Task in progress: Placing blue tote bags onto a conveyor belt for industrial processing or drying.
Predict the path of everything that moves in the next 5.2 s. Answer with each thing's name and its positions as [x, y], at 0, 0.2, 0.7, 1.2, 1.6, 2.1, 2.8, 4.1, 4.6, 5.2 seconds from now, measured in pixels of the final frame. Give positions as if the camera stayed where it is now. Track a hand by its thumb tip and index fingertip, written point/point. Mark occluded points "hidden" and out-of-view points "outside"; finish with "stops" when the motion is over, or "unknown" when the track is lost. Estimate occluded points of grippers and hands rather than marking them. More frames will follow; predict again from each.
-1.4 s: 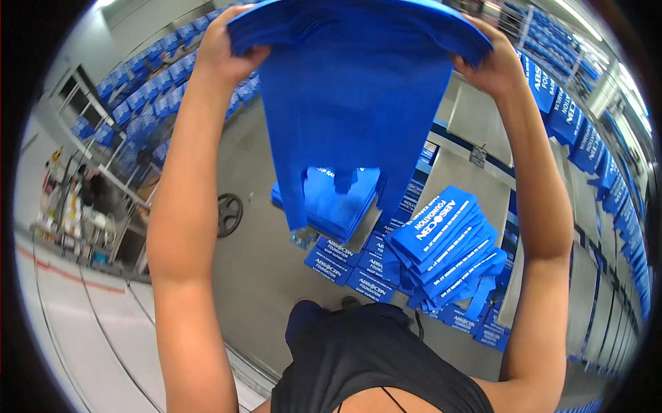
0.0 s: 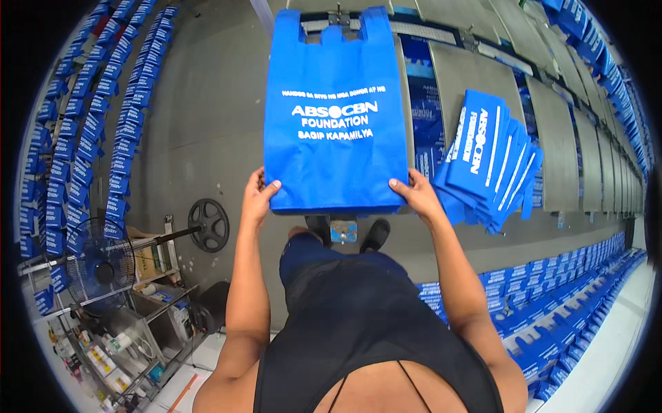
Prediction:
stack of blue tote bags: [335, 122] [340, 118] [335, 101] [335, 101] [335, 101] [335, 101] [335, 101] hidden hidden hidden
blue printed tote bag: [478, 139] [478, 139] [474, 139] [492, 125] [434, 163] [419, 157] [415, 36] [333, 101] [340, 103] [340, 103]
blue printed tote bag: hidden hidden hidden hidden hidden [488, 120] [488, 120] [488, 120] [488, 120] [530, 132]
left hand: [279, 182]/[269, 168] [279, 183]/[268, 170] [273, 176]/[255, 146] [459, 171]/[470, 117] [392, 131]/[392, 113] [387, 179]/[373, 124] [282, 82]/[302, 70] [276, 200]/[273, 190] [293, 176]/[289, 165] [463, 120]/[483, 74]
right hand: [390, 181]/[394, 171] [387, 184]/[394, 173] [458, 193]/[468, 179] [578, 129]/[570, 129] [514, 144]/[517, 135] [455, 151]/[452, 119] outside [405, 201]/[398, 175] [446, 197]/[453, 174] [589, 137]/[583, 125]

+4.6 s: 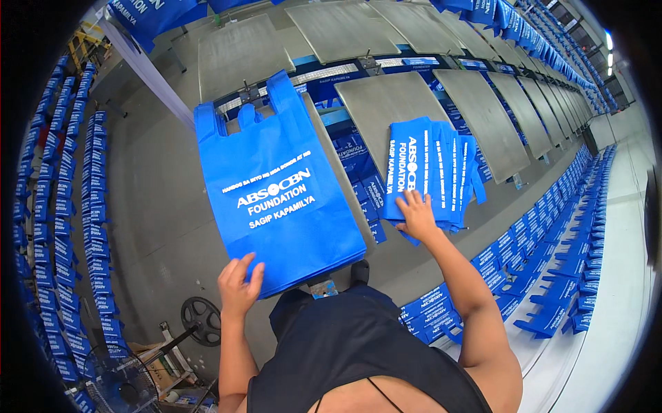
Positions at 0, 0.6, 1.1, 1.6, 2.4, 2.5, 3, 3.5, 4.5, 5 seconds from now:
blue printed tote bag: [409, 165] [443, 153] [315, 206] [210, 53] [272, 192] stops
left hand: [261, 266]/[253, 258] [382, 163]/[383, 119] [254, 221]/[256, 199] [96, 47]/[104, 28] [253, 288]/[255, 278] [254, 289]/[257, 279] [262, 256]/[239, 234] [280, 257]/[260, 226] [289, 256]/[268, 220] [346, 240]/[345, 218]
right hand: [401, 223]/[399, 200] [501, 124]/[492, 116] [380, 180]/[365, 163] outside [364, 242]/[351, 232] [363, 243]/[351, 232] [325, 246]/[323, 212] [316, 252]/[313, 216] [411, 215]/[418, 195] [441, 180]/[440, 173]

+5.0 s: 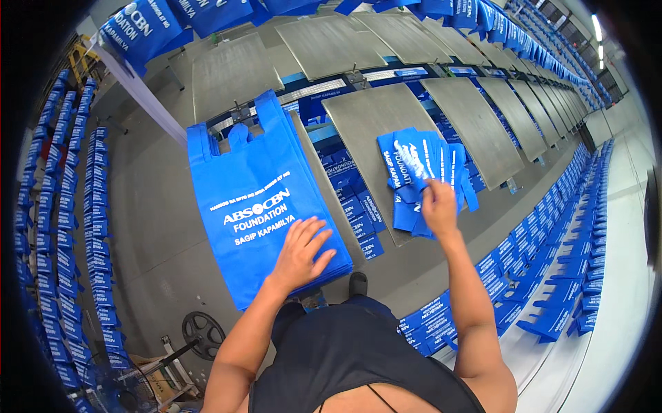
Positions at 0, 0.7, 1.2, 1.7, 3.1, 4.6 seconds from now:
blue printed tote bag: [412, 170] [326, 184] [210, 260] [219, 186] [247, 220] [247, 220]
blue printed tote bag: hidden hidden hidden [394, 165] [394, 165] [364, 186]
left hand: [331, 253]/[330, 232] [297, 206]/[282, 200] [186, 228]/[184, 213] [135, 147]/[135, 133] [250, 293]/[245, 273] [320, 247]/[312, 213]
right hand: [427, 190]/[426, 183] [452, 150]/[461, 113] [303, 190]/[298, 162] [266, 73]/[260, 64] [378, 240]/[371, 220] [388, 167]/[362, 152]

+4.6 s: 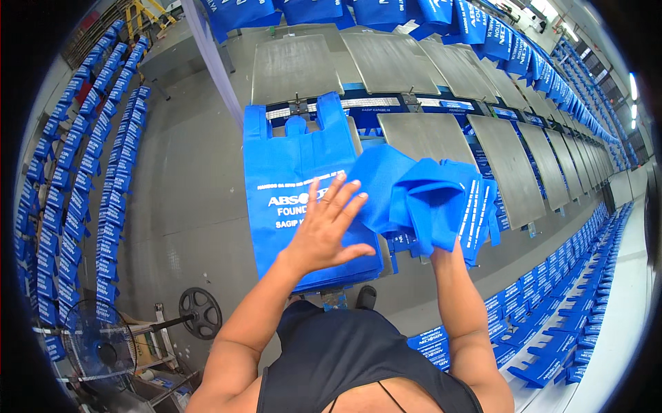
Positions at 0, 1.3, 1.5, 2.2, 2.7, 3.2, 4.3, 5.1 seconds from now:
blue printed tote bag: [412, 198] [286, 67] [268, 34] [307, 199] stops
blue printed tote bag: hidden [449, 205] [449, 205] [449, 205] [449, 205] [449, 205] [475, 226] [471, 138]
left hand: [367, 243]/[370, 209] [178, 5]/outside [125, 39]/[135, 25] [272, 287]/[277, 280] [273, 267]/[267, 251] [285, 187]/[269, 161] [432, 199]/[448, 187] [390, 81]/[394, 65]
right hand: [443, 183]/[421, 167] outside outside [383, 261]/[374, 249] [361, 269]/[365, 235] [372, 211]/[390, 184] [515, 223]/[511, 212] [566, 147]/[565, 138]

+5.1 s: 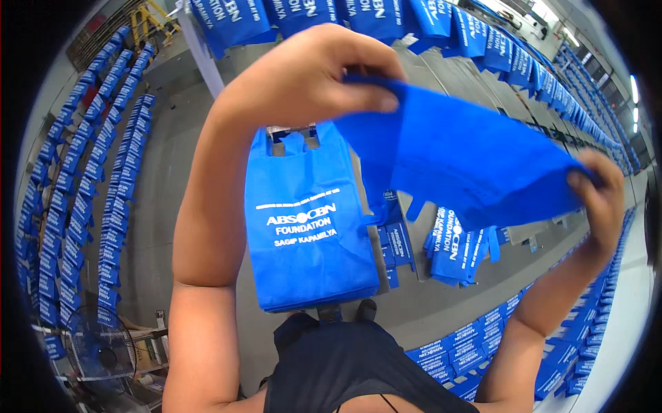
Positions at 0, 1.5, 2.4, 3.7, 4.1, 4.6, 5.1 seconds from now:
blue printed tote bag: [465, 160] [289, 85] [303, 218] stops
left hand: [377, 108]/[382, 90] [171, 63]/[182, 51] [267, 307]/[268, 298] [290, 307]/[267, 256] [291, 300]/[264, 254] unknown
right hand: [564, 169]/[564, 159] [404, 46]/[390, 33] [379, 288]/[373, 274] [295, 310]/[288, 289] [361, 211]/[376, 186] [370, 206]/[381, 204] [359, 251]/[359, 231]

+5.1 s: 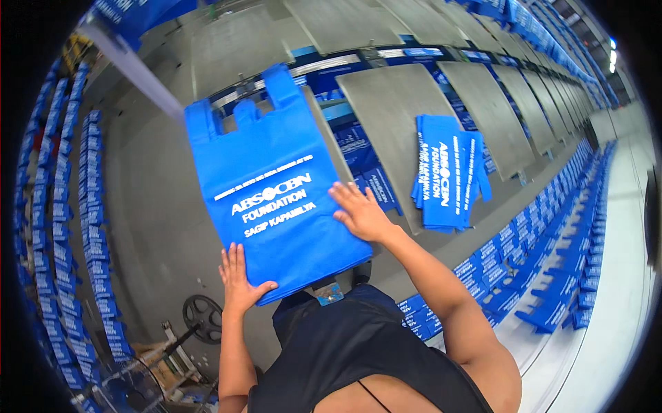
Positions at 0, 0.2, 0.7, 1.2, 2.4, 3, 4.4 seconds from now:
blue printed tote bag: [441, 171] [441, 171] [477, 180] [497, 211] [327, 142] [273, 41] [276, 197]
right hand: [342, 216]/[338, 193] [412, 200]/[425, 185] [500, 183]/[494, 176] [553, 199]/[534, 181] [487, 130]/[528, 67] outside [378, 253]/[366, 241]

